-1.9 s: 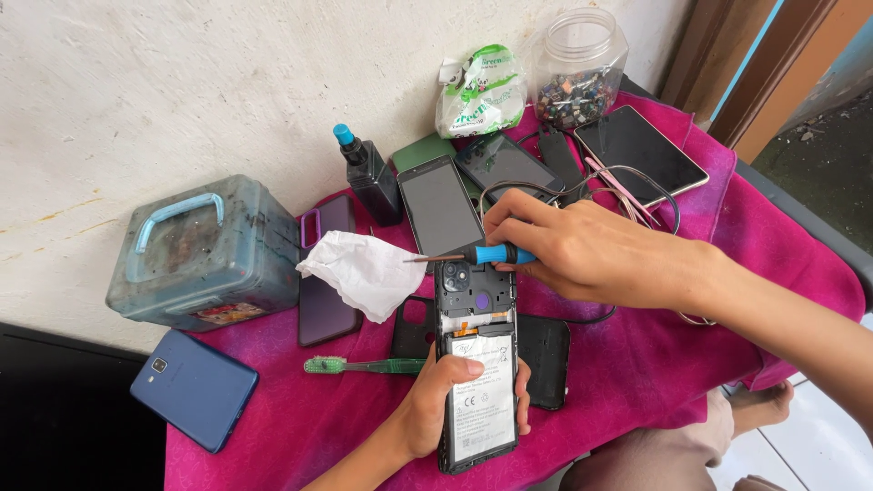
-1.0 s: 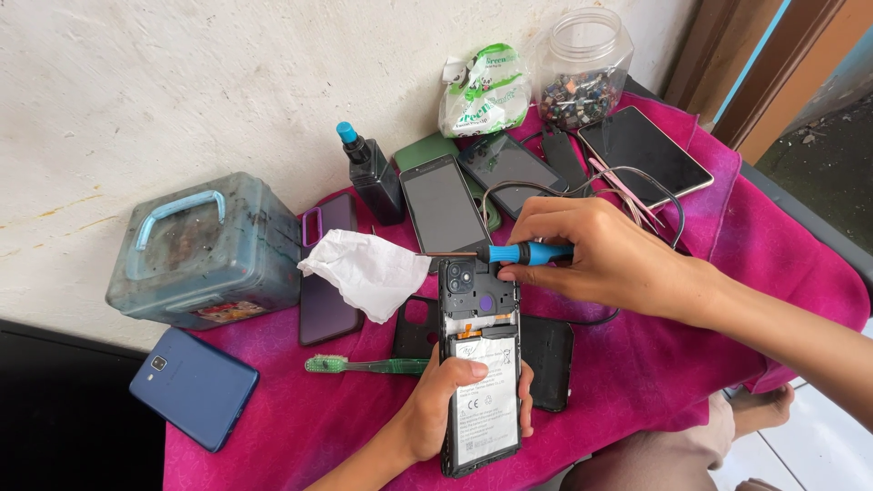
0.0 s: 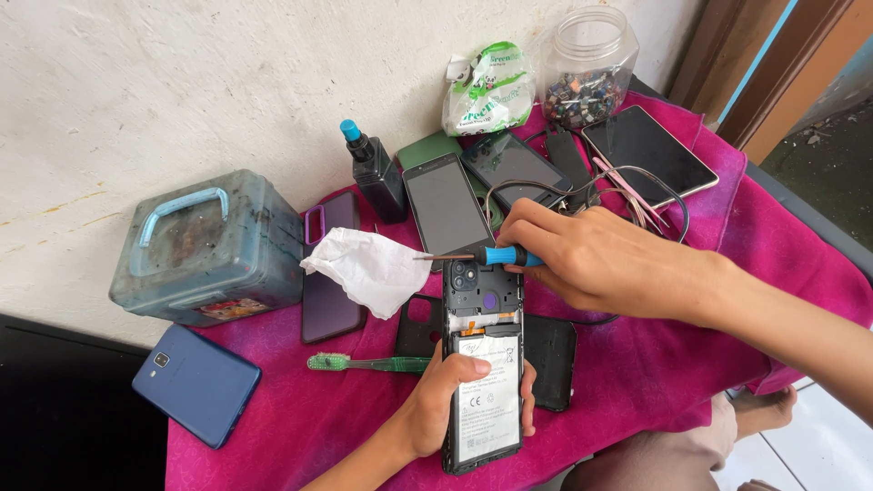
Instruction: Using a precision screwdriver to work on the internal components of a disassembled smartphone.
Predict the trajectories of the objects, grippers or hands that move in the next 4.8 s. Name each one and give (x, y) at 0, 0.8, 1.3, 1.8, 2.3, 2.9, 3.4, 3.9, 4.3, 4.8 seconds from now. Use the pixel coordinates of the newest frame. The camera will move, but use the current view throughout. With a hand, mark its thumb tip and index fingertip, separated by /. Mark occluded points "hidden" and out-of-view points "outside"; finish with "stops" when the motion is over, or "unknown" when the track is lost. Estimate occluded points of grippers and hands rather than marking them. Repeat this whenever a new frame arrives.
disassembled black smartphone with exposed white battery: (483, 361) (482, 356) (483, 358) (483, 359) (482, 356) (474, 351) (456, 349) (458, 349) (476, 358) (478, 358)
blue and black precision screwdriver: (503, 255) (529, 243) (511, 247) (502, 257) (508, 264) (512, 261) (548, 331) (563, 293) (624, 251) (626, 268)
left hand: (488, 363)/(525, 364) (480, 356)/(526, 361) (486, 361)/(527, 360) (486, 357)/(525, 366) (482, 354)/(523, 369) (470, 340)/(516, 353) (448, 337)/(499, 342) (450, 337)/(496, 342) (481, 366)/(521, 342) (487, 366)/(520, 355)
right hand: (525, 269)/(506, 251) (519, 285)/(523, 254) (511, 274)/(510, 259) (525, 264)/(513, 247) (541, 246)/(507, 248) (535, 266)/(511, 254) (568, 333)/(551, 319) (563, 330)/(558, 307) (648, 277)/(606, 239) (646, 299)/(609, 262)

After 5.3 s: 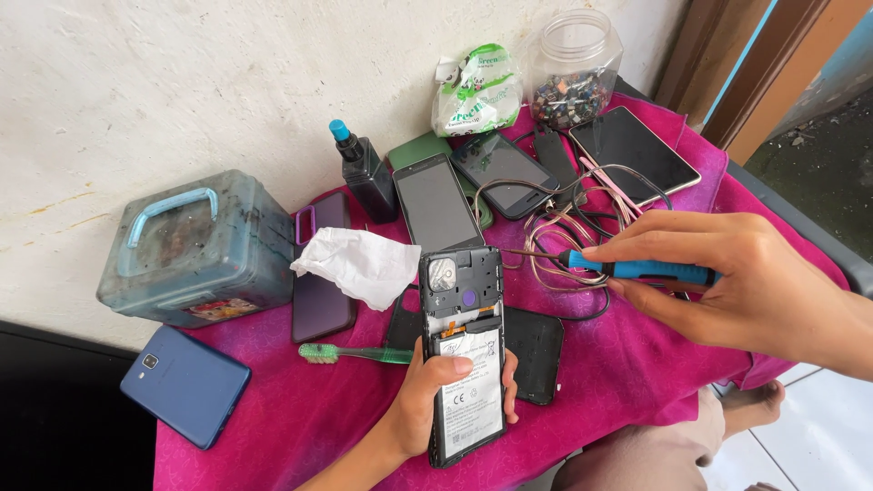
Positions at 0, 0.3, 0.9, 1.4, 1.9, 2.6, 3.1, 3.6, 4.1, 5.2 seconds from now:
blue and black precision screwdriver: (600, 265) (596, 264) (576, 256) (581, 257) (578, 258) (581, 270) (580, 260) (568, 268) (573, 268) (574, 261)
right hand: (618, 292)/(582, 256) (612, 290)/(577, 258) (577, 259)/(645, 276) (564, 299)/(591, 224) (563, 283)/(584, 204) (561, 293)/(555, 207) (607, 279)/(615, 266) (564, 296)/(556, 233) (594, 271)/(558, 240) (565, 284)/(575, 216)

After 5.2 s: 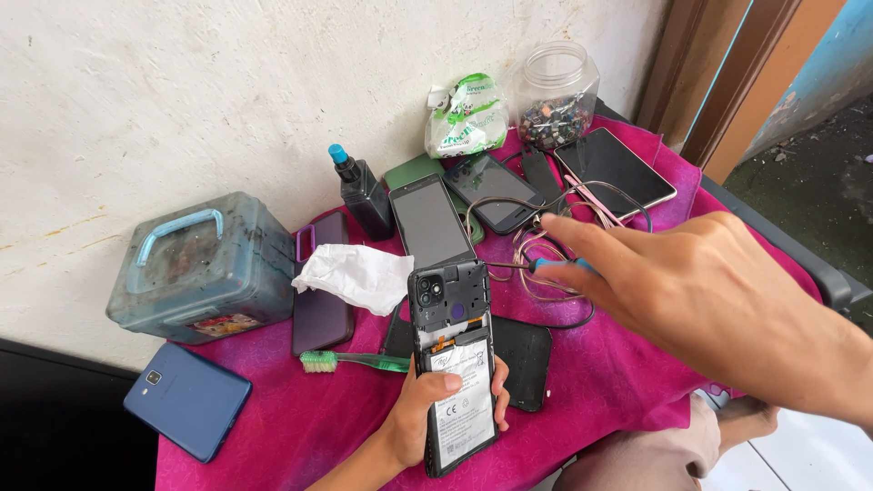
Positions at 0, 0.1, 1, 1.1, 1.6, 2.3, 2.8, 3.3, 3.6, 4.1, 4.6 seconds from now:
disassembled black smartphone with exposed white battery: (453, 366) (455, 366) (455, 367) (455, 367) (455, 366) (458, 364) (457, 364) (459, 363) (465, 353) (482, 344) (424, 339)
blue and black precision screwdriver: (559, 269) (562, 271) (564, 274) (564, 272) (564, 245) (526, 243) (516, 244) (521, 234) (534, 228) (527, 247) (551, 269)
left hand: (461, 379)/(494, 367) (463, 378)/(494, 364) (462, 380)/(495, 368) (461, 378)/(496, 371) (462, 377)/(495, 365) (464, 377)/(499, 356) (464, 376)/(498, 359) (470, 371)/(498, 365) (488, 368)/(486, 272) (482, 396)/(479, 289) (451, 344)/(434, 361)
right hand: (552, 290)/(559, 227) (553, 294)/(552, 250) (568, 279)/(569, 262) (565, 274)/(573, 260) (575, 257)/(566, 225) (492, 267)/(545, 275) (484, 262)/(535, 268) (497, 262)/(491, 266) (507, 269)/(494, 265) (504, 295)/(493, 293) (521, 336)/(564, 315)

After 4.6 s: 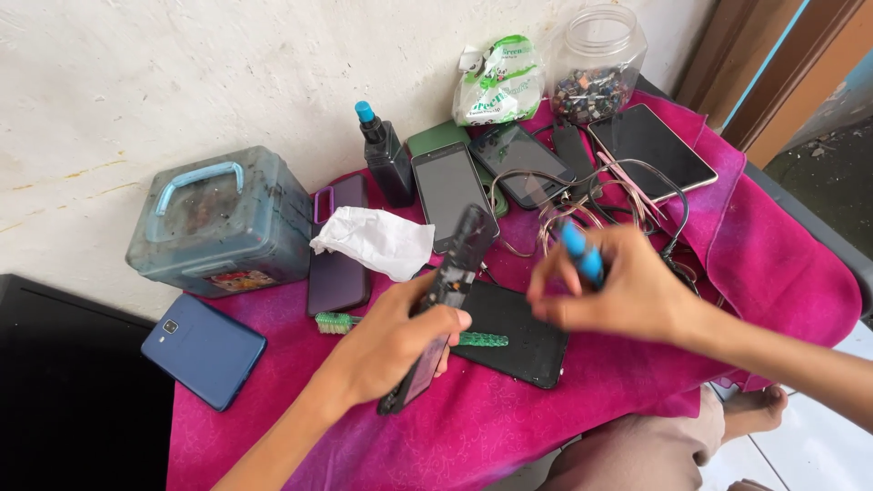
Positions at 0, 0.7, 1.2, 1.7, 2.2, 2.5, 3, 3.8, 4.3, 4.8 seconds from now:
disassembled black smartphone with exposed white battery: (439, 307) (416, 285) (423, 292) (449, 313) (452, 326) (465, 344) (466, 345) (471, 348) (480, 350) (474, 342)
blue and black precision screwdriver: (576, 245) (506, 449) (519, 438) (542, 364) (600, 271) (589, 289) (587, 313) (591, 317) (597, 300) (579, 274)
left hand: (467, 313)/(447, 329) (427, 279)/(446, 309) (428, 285)/(450, 316) (438, 311)/(485, 331) (433, 344)/(496, 333) (467, 381)/(507, 351) (472, 378)/(501, 350) (481, 381)/(502, 359) (501, 379)/(507, 351) (487, 358)/(498, 352)
right hand: (537, 311)/(584, 292) (512, 399)/(538, 411) (526, 396)/(543, 401) (573, 354)/(529, 349) (608, 307)/(570, 272) (594, 338)/(559, 254) (600, 349)/(563, 285) (602, 353)/(566, 290) (623, 330)/(607, 267) (581, 304)/(593, 275)

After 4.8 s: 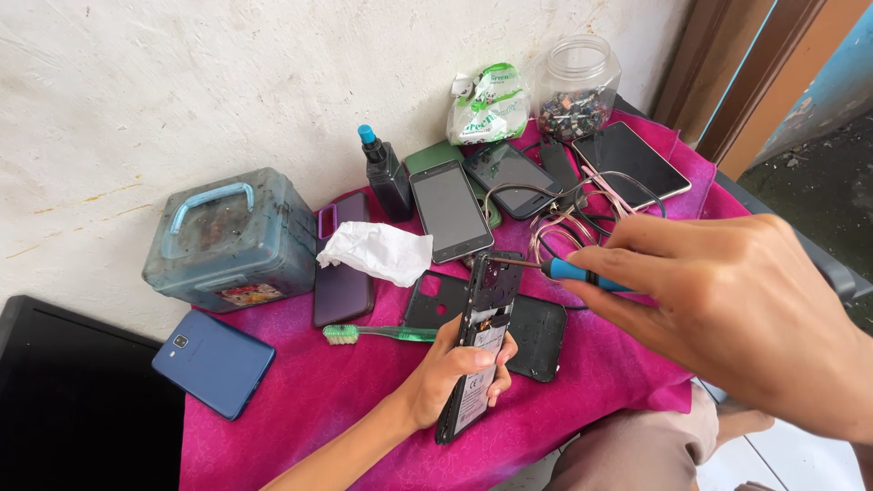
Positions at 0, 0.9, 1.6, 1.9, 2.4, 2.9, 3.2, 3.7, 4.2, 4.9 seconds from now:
blue and black precision screwdriver: (573, 271) (574, 298) (577, 313) (582, 308) (579, 311) (582, 305) (582, 302) (583, 307) (587, 257) (511, 243)
right hand: (576, 298)/(585, 272) (573, 290)/(584, 256) (569, 341)/(566, 273) (567, 314)/(577, 277) (579, 334)/(574, 292) (577, 329)/(578, 281) (569, 321)/(583, 294) (584, 331)/(589, 304) (567, 285)/(565, 235) (491, 278)/(492, 264)

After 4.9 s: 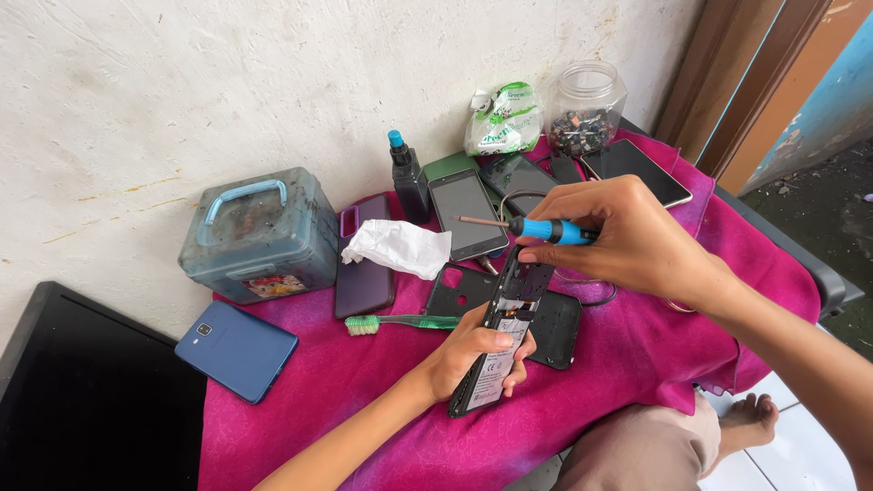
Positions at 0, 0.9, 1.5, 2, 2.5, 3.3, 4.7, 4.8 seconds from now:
blue and black precision screwdriver: (540, 229) (528, 231) (527, 230) (528, 228) (544, 221) (523, 222) (533, 216) (533, 220)
left hand: (512, 338)/(528, 330) (512, 337)/(528, 330) (510, 336)/(528, 326) (509, 335)/(529, 330) (511, 335)/(528, 328) (515, 334)/(528, 328) (500, 321)/(527, 321) (501, 323)/(527, 323)

